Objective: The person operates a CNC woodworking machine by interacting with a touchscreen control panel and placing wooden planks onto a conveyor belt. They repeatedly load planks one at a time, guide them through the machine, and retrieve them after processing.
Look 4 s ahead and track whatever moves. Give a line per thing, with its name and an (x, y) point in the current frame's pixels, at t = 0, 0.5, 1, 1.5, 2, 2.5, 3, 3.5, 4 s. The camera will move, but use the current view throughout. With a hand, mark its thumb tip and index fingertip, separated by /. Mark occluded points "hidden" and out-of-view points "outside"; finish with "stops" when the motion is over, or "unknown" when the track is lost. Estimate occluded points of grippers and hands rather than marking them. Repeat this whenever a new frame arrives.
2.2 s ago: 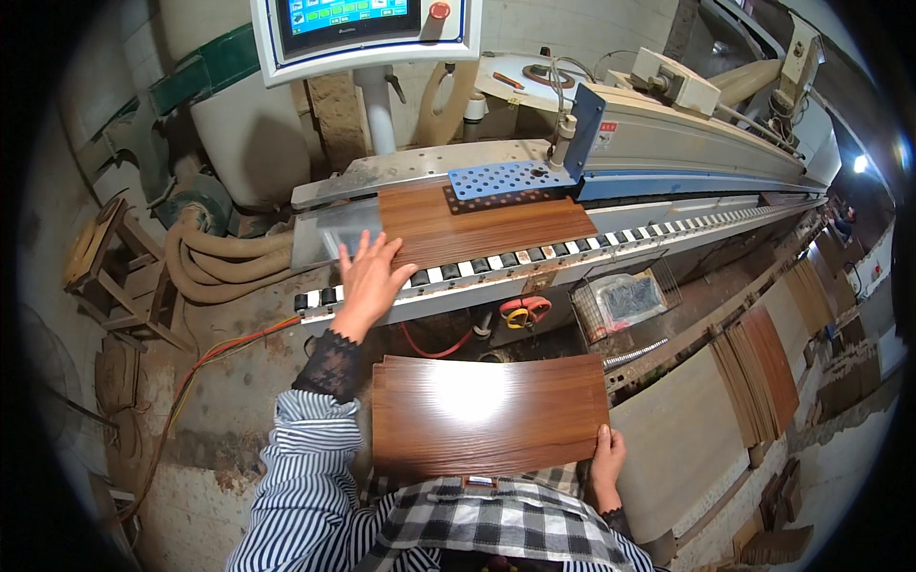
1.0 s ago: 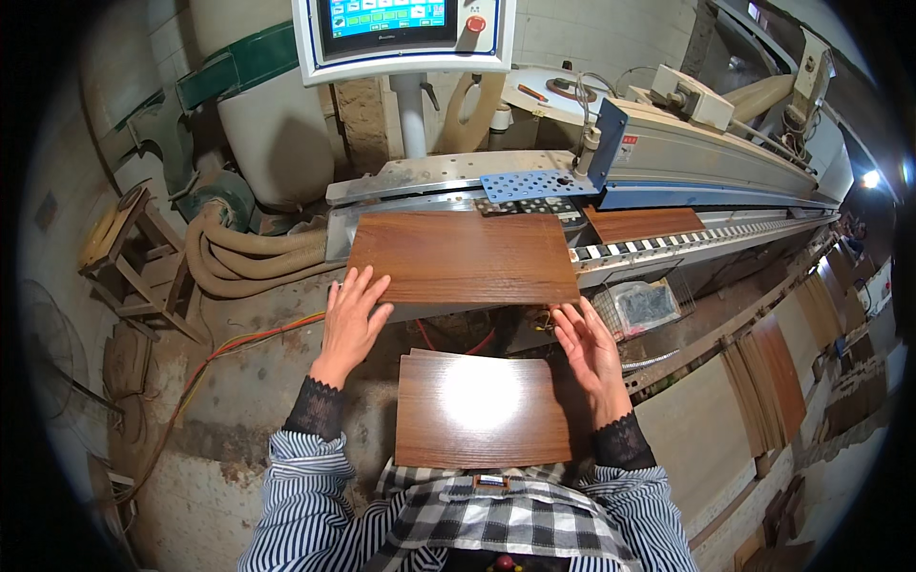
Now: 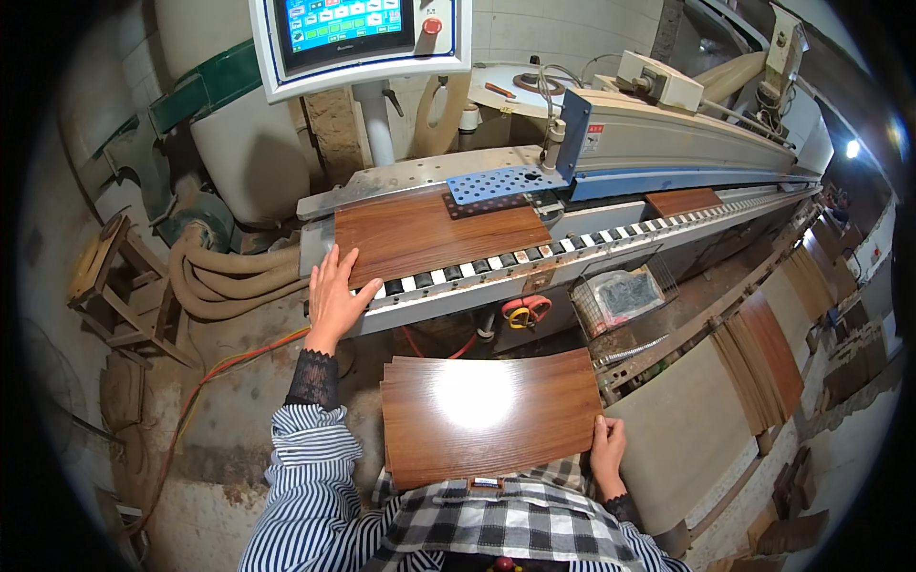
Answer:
brown wood-grain plank: (439, 233) (440, 233) (440, 234) (439, 233) (440, 234) (470, 229) (530, 222) (702, 196) (702, 196)
brown wood-grain plank: (491, 419) (491, 416) (491, 418) (491, 419) (490, 419) (491, 419) (497, 416) (473, 299) (430, 239)
left hand: (378, 284)/(353, 251) (378, 285)/(350, 253) (361, 288)/(347, 258) (357, 288)/(346, 260) (357, 287)/(345, 260) (393, 279)/(380, 251) (449, 259)/(434, 230) (383, 359)/(373, 310) (370, 294)/(356, 266)
right hand: (599, 419)/(601, 425) (600, 412)/(591, 413) (600, 412)/(592, 413) (599, 414)/(589, 414) (599, 413)/(590, 414) (599, 416)/(590, 415) (612, 420)/(597, 411) (594, 338)/(580, 324) (598, 367)/(597, 353)

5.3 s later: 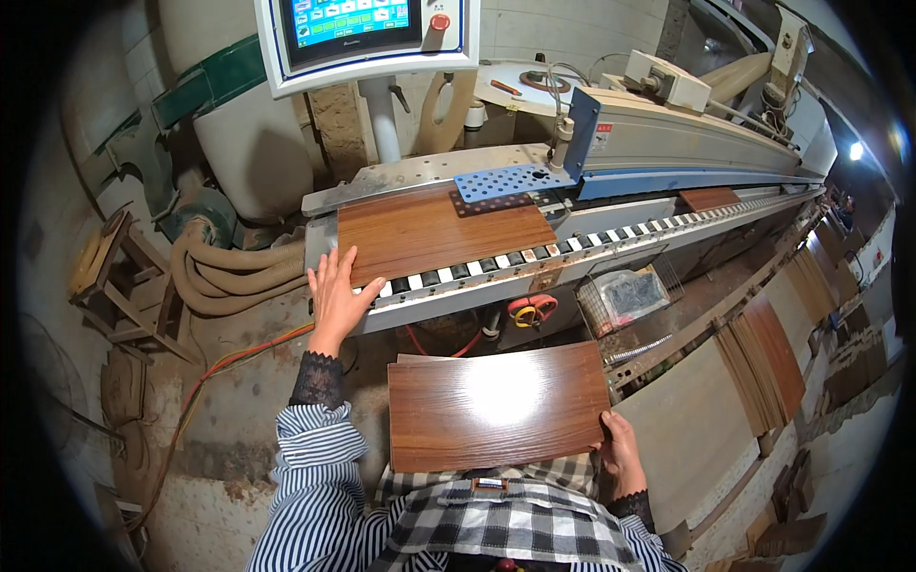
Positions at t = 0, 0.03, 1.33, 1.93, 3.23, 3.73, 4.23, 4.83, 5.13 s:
brown wood-grain plank: hidden hidden (454, 237) (508, 227) (652, 212) stops
brown wood-grain plank: (498, 410) (498, 410) (499, 409) (500, 409) (434, 238) (443, 233) stops
right hand: (607, 412)/(598, 415) (607, 412)/(598, 415) (604, 415)/(595, 411) (606, 418)/(597, 412) (601, 384)/(606, 369) (592, 422)/(599, 422) (608, 414)/(607, 414) (604, 416)/(597, 418) (605, 418)/(596, 419)

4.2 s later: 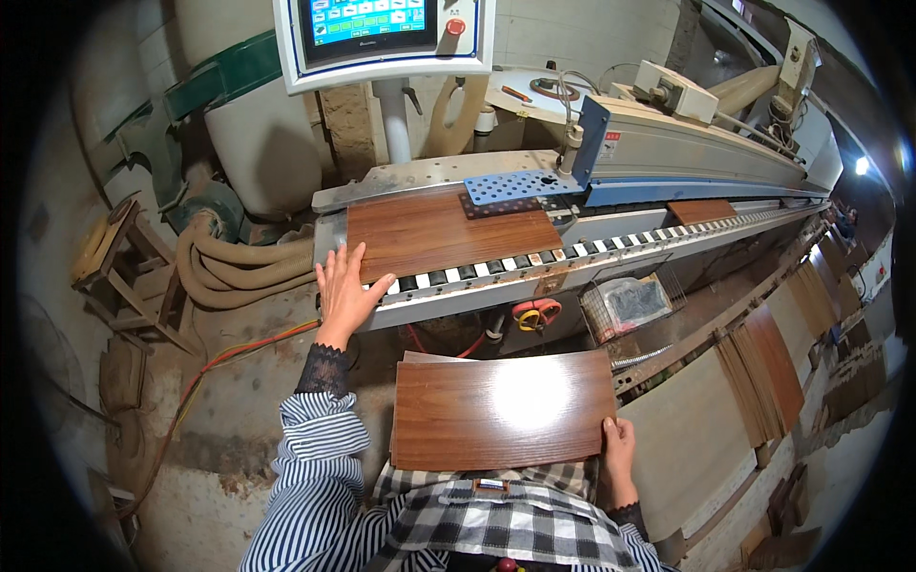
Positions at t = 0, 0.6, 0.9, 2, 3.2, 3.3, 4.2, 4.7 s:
brown wood-grain plank: (452, 235) (455, 234) (456, 233) (462, 235) (581, 232) (581, 232) (581, 232) hidden
brown wood-grain plank: (504, 412) (501, 414) (500, 414) (500, 416) (509, 401) (515, 377) (426, 233) (371, 224)
left hand: (390, 279)/(358, 245) (385, 280)/(357, 246) (381, 279)/(358, 246) (368, 281)/(353, 254) (422, 271)/(418, 244) (400, 299)/(396, 266) (366, 276)/(355, 247) (326, 269)/(322, 240)
right hand: (607, 419)/(607, 419) (603, 422)/(596, 423) (604, 424)/(595, 424) (601, 423)/(594, 423) (621, 429)/(609, 412) (629, 417)/(619, 397) (580, 439)/(574, 440) (570, 421)/(555, 430)

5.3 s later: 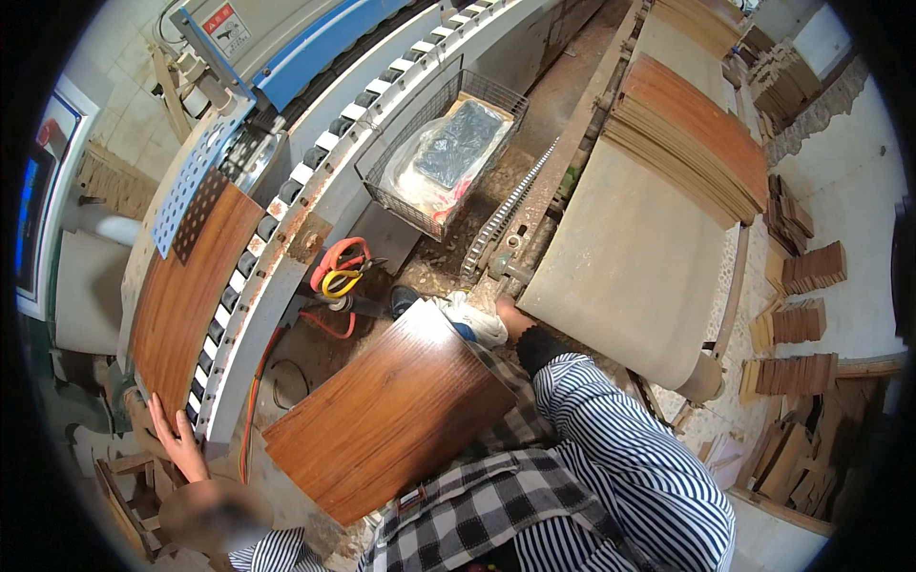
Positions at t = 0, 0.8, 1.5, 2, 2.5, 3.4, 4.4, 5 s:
brown wood-grain plank: (189, 293) (186, 308) (188, 304) (185, 305) (88, 461) hidden hidden hidden
brown wood-grain plank: (389, 412) (389, 412) (389, 412) (389, 412) (394, 408) (397, 416) (177, 310) (176, 308)
brown wood-grain plank: hidden hidden hidden hidden hidden (309, 465) (309, 465) (374, 418)
left hand: (175, 412)/(154, 394) (177, 410)/(156, 392) (176, 408)/(154, 392) (175, 405)/(153, 387) (194, 395)/(172, 379) (199, 345)/(179, 323) (202, 377)/(181, 364) (203, 368)/(170, 359)
right hand: (500, 294)/(500, 298) (502, 288)/(501, 284) (504, 288)/(505, 282) (498, 290)/(503, 283) (512, 351)/(519, 333) (555, 332)/(535, 307) (505, 296)/(505, 278) (510, 324)/(501, 316)

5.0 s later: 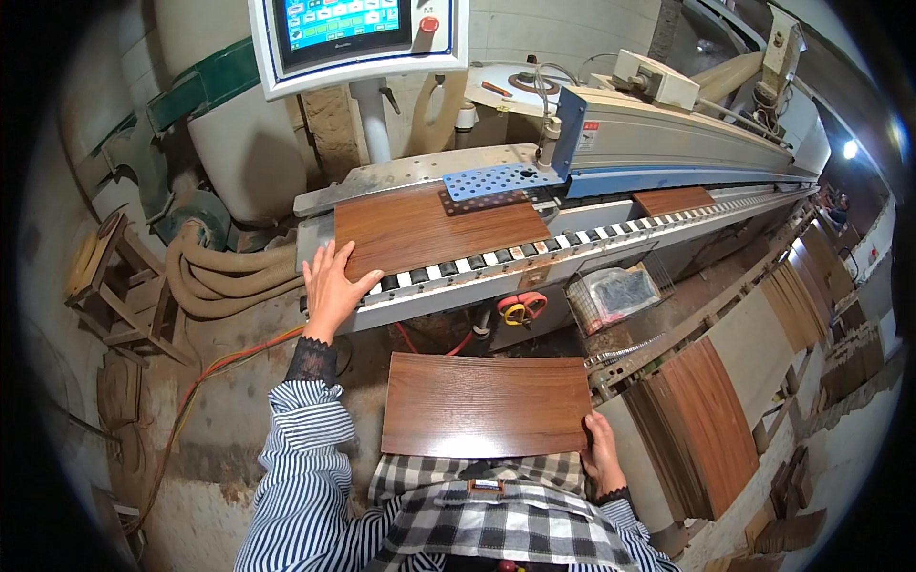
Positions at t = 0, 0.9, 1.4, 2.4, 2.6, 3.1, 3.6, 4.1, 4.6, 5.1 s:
brown wood-grain plank: (439, 229) (440, 231) (442, 230) (489, 225) (514, 220) (585, 226) stops
brown wood-grain plank: (487, 406) (488, 405) (488, 405) (488, 408) (489, 404) (507, 342) (436, 254) (436, 230) stops
left hand: (377, 276)/(349, 245) (363, 280)/(346, 253) (361, 282)/(344, 254) (417, 268)/(396, 237) (452, 259)/(426, 225) (390, 335)/(382, 290) (368, 309)/(353, 276) (411, 314)/(409, 306) (391, 377)/(387, 377) (378, 376)/(374, 378)
right hand: (589, 417)/(583, 411) (588, 418)/(578, 419) (585, 419)/(577, 419) (582, 426)/(576, 417) (583, 433)/(584, 407) (616, 405)/(613, 375) (556, 317)/(545, 308) (568, 376)/(576, 377) (541, 441)/(548, 416) (520, 461)/(524, 435)

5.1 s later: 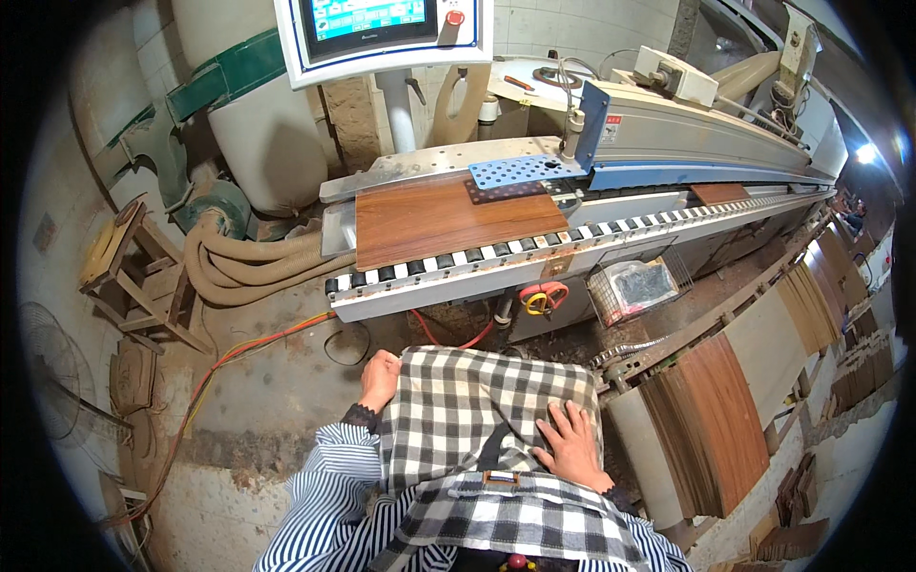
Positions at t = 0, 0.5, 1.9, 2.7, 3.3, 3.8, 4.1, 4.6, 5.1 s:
brown wood-grain plank: (458, 217) (458, 217) (514, 212) (703, 208) stops
stack of brown wood-grain planks: (711, 420) (711, 420) (711, 420) (709, 420) (704, 429) (656, 437) (541, 380) (518, 385) (514, 374)
left hand: (398, 363)/(393, 365) (365, 272)/(354, 253) (439, 253)/(426, 231) (686, 356)/(682, 359) (673, 382)/(654, 393) (586, 403)/(588, 398) (429, 382)/(436, 367) (417, 401)/(391, 373) (412, 400)/(391, 370)
right hand: (536, 450)/(542, 423) (596, 392)/(604, 396) (593, 430)/(598, 415) (748, 493)/(737, 487) (759, 484)/(746, 480) (742, 484)/(726, 471) (656, 394)/(647, 384) (637, 402)/(633, 393) (640, 389)/(637, 367)

